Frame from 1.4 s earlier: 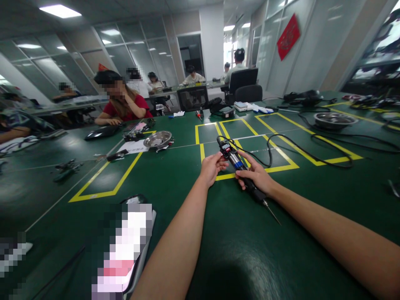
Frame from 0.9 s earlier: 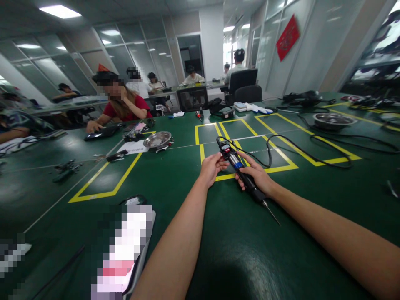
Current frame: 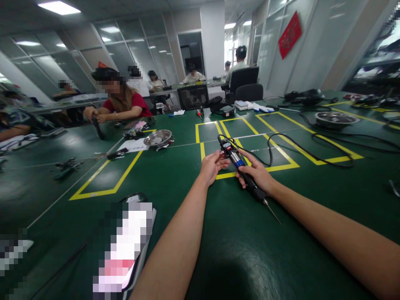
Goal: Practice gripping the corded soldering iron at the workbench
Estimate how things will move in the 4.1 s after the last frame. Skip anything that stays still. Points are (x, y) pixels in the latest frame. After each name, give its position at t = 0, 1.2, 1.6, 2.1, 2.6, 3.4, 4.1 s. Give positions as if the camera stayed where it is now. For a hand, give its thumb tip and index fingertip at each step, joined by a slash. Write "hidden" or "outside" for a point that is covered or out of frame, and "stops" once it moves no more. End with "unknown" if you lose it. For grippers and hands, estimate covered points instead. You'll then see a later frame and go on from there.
right hand: (239, 169)/(239, 150) (238, 170)/(239, 150) (238, 170)/(239, 150) (238, 171)/(239, 150) (239, 171)/(239, 150) (236, 175)/(236, 156) (240, 181)/(239, 173)

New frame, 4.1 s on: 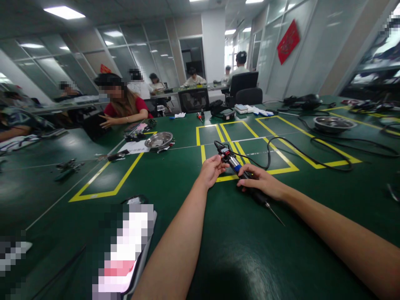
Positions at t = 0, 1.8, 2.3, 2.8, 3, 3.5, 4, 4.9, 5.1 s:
black and blue corded soldering iron: (242, 173) hidden (309, 153) (308, 156) (304, 151) (246, 167) (240, 173) stops
left hand: (222, 156)/(224, 157) (221, 156)/(223, 155) (220, 156)/(224, 155) (221, 156)/(223, 155) (220, 156)/(223, 155) (213, 149)/(221, 152) (220, 153)/(218, 157) stops

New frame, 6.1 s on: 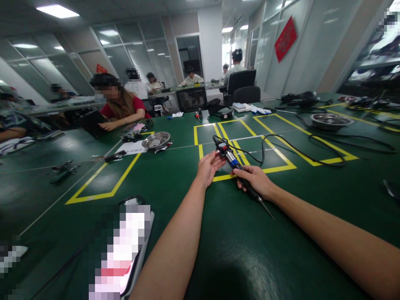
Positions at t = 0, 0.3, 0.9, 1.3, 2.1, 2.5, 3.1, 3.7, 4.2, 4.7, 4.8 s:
right hand: (234, 170)/(235, 174) (234, 171)/(233, 174) (236, 177)/(235, 161) (234, 186)/(231, 181) (235, 183)/(233, 182) (235, 184)/(233, 182) (234, 185)/(231, 179) (235, 169)/(235, 151) (229, 168)/(227, 149) (229, 172)/(228, 148) (229, 172)/(228, 148)

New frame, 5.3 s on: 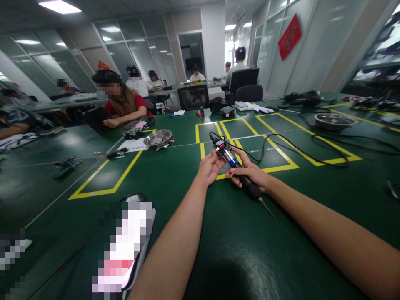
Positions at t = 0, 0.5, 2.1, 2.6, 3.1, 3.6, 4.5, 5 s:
black and blue corded soldering iron: (238, 169) (238, 169) hidden hidden (297, 150) (243, 169) stops
left hand: (215, 151)/(219, 150) (217, 152)/(221, 150) (217, 156)/(220, 152) (217, 156)/(220, 153) (218, 156)/(220, 154) (217, 151)/(220, 153) (223, 153)/(223, 155) (224, 153)/(224, 154)

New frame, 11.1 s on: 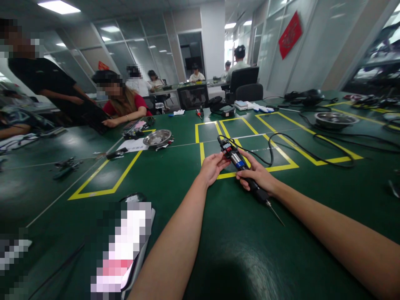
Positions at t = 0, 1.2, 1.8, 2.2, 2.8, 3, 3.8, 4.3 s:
black and blue corded soldering iron: (245, 171) (301, 138) (308, 142) (313, 144) (247, 164) (242, 171) stops
right hand: (239, 174)/(240, 149) (288, 135)/(289, 129) unknown

